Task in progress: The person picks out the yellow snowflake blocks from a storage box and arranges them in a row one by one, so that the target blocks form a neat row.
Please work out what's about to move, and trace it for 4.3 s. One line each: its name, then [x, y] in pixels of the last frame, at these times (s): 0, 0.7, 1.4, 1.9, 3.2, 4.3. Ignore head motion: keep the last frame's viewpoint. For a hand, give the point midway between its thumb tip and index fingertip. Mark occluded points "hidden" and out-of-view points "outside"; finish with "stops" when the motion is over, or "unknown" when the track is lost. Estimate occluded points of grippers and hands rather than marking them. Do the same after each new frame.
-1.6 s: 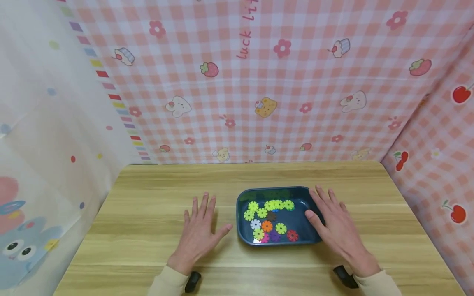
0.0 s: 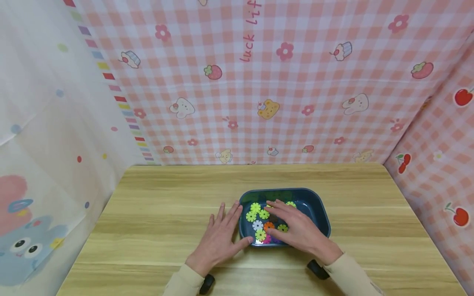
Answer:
yellow snowflake block: [261, 235] [261, 235] [261, 235] [261, 233] [271, 238] [246, 272]
right hand: [263, 216] [255, 224] [254, 232] [256, 232] [268, 230] [245, 261]

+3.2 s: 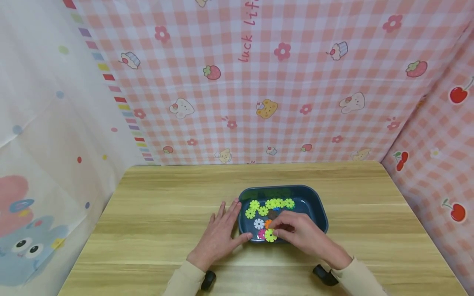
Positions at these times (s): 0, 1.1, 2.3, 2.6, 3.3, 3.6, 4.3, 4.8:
yellow snowflake block: [270, 235] [246, 269] [242, 279] stops
right hand: [268, 228] [244, 259] [241, 265] [248, 257] [277, 222] [280, 216] [278, 215] [277, 219]

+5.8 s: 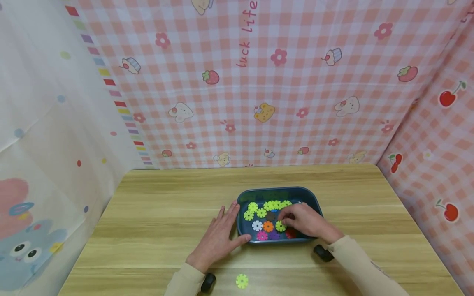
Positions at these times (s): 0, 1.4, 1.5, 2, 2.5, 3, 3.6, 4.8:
yellow snowflake block: [281, 226] [279, 235] [278, 237] [275, 245] [269, 257] [261, 268] [256, 276] [256, 279]
right hand: [277, 218] [277, 227] [277, 230] [274, 237] [267, 248] [259, 257] [254, 264] [255, 263]

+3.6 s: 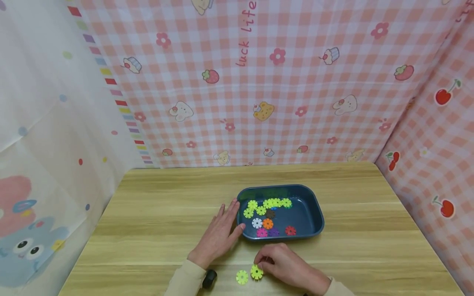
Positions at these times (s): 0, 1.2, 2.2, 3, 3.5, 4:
right hand: [253, 260] [255, 260] [260, 205] [252, 197] [250, 203] [251, 206]

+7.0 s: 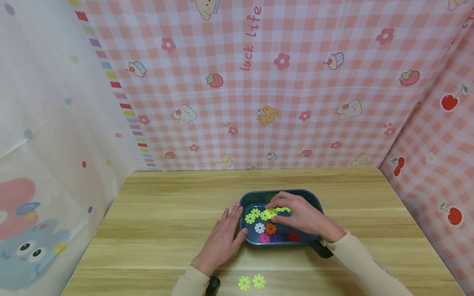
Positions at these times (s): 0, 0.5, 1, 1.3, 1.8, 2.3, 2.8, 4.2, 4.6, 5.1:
yellow snowflake block: [271, 213] [275, 224] [280, 234] [281, 241] [281, 254] [278, 268] [275, 278] stops
right hand: [266, 212] [270, 223] [275, 233] [276, 239] [275, 252] [272, 265] [269, 275] [268, 274] [273, 253] [273, 221]

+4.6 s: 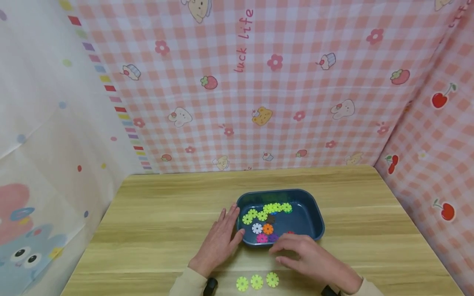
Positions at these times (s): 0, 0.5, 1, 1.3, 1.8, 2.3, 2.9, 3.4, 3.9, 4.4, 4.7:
right hand: [269, 252] [269, 220] [256, 205] [252, 204] [248, 207] [245, 213] [244, 217] [245, 218] [244, 218] [248, 214] [252, 210]

